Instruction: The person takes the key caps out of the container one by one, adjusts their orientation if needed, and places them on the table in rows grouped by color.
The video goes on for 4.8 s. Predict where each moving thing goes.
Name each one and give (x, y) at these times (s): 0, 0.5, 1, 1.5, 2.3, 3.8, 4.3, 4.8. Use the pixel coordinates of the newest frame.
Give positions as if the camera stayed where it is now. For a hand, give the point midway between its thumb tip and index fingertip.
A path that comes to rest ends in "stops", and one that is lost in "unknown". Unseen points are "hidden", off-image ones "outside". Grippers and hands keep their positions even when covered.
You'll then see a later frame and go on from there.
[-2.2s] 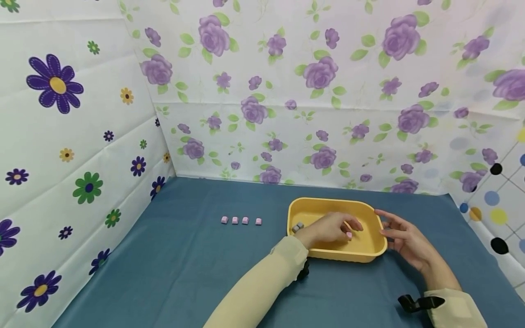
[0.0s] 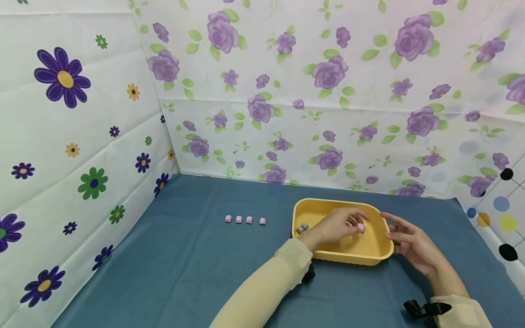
pink keycap: (361, 227) (362, 212) (322, 192) (273, 189) (249, 194) (220, 217) stops
left hand: (361, 223) (360, 208) (319, 188) (272, 185) (248, 189) (220, 210) (220, 211) (229, 195)

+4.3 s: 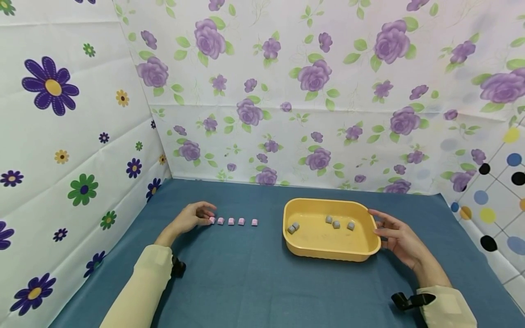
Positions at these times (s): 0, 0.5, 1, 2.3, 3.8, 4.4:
left hand: (212, 213) (221, 197) (247, 187) (315, 188) (346, 205) (339, 216)

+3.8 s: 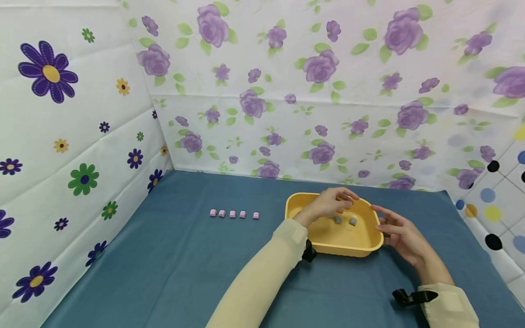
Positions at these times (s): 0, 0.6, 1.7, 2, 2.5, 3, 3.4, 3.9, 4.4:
gray keycap: (338, 220) (338, 220) (343, 222) (344, 218) (345, 210) (335, 198) (324, 194) (305, 192) (283, 193)
left hand: (349, 201) (341, 211) (344, 220) (346, 214) (344, 206) (334, 194) (323, 190) (305, 188) (283, 189)

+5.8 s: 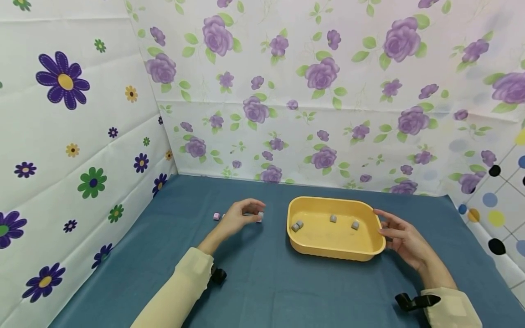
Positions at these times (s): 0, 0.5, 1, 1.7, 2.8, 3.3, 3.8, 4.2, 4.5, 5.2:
gray keycap: (261, 214) (257, 221) (256, 225) stops
left hand: (260, 210) (257, 216) (257, 220) (257, 224) (258, 215) (272, 202) (299, 198) (312, 198) (321, 197) (327, 202)

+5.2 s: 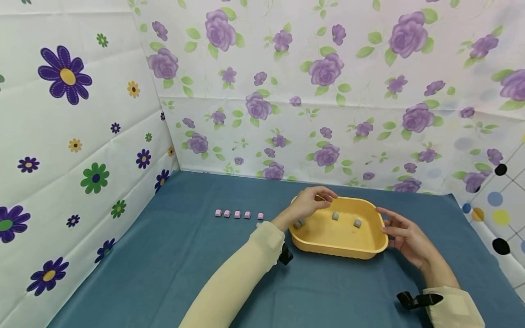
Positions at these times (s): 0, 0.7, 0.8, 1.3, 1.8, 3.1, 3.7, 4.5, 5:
gray keycap: (336, 216) (336, 216) (336, 216) (338, 221) (339, 229) (342, 221) (341, 216) stops
left hand: (329, 199) (337, 205) (336, 207) (336, 216) (337, 226) (341, 217) (341, 213) stops

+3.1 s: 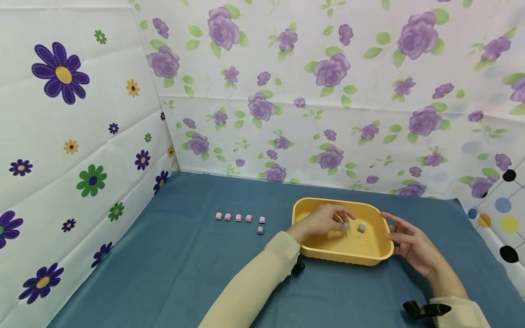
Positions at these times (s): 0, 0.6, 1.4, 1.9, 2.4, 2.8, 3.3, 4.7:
gray keycap: (346, 226) (346, 221) (347, 219) (346, 221) (346, 221) (346, 221) (347, 221) (329, 205)
left hand: (346, 222) (345, 217) (345, 216) (345, 217) (345, 218) (345, 218) (345, 218) (326, 202)

